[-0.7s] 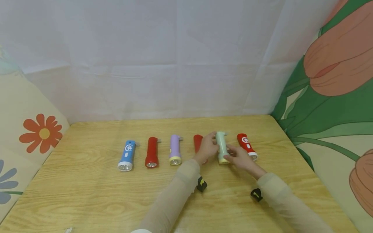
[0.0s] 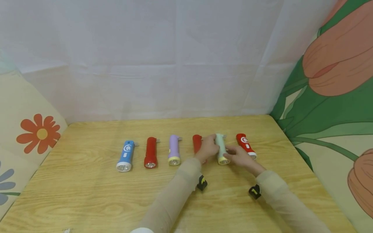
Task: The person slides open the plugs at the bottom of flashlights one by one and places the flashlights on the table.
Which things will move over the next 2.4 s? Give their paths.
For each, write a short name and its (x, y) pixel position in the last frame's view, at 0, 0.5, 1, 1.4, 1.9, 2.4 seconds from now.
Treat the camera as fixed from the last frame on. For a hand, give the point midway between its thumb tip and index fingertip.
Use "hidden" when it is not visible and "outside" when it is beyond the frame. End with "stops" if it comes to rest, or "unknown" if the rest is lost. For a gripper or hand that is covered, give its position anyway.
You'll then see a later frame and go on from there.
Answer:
left hand: (220, 144) (220, 146) (219, 143) (221, 142) (225, 142) (231, 142)
right hand: (225, 151) (227, 152) (228, 153) (231, 152) (240, 153) (250, 156)

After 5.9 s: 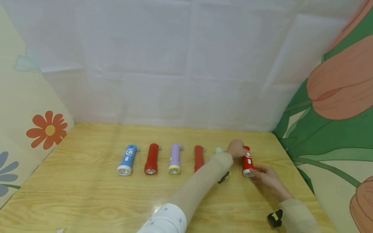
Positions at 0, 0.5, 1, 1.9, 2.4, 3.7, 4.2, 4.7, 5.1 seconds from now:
left hand: (247, 153) (248, 151) (248, 148) (248, 144) (252, 143) (254, 142) (254, 143) (255, 146) (257, 148)

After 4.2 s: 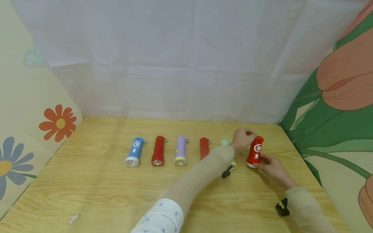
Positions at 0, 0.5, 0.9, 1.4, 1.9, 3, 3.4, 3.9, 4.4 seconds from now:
left hand: (260, 136) (262, 138) (263, 141) (265, 145) stops

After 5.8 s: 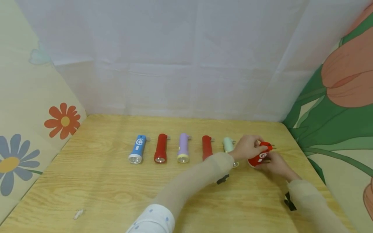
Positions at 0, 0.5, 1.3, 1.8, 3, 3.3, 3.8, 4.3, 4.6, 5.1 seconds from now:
red flashlight with white logo and white rim: (260, 155) (260, 154) (258, 154) (258, 154) (255, 151) stops
left hand: (270, 146) (268, 144) (265, 142) (263, 140) (257, 140) (256, 140) (253, 141) (253, 145) stops

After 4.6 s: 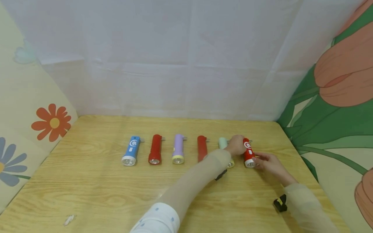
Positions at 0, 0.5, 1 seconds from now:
left hand: (248, 147) (247, 146) (241, 138)

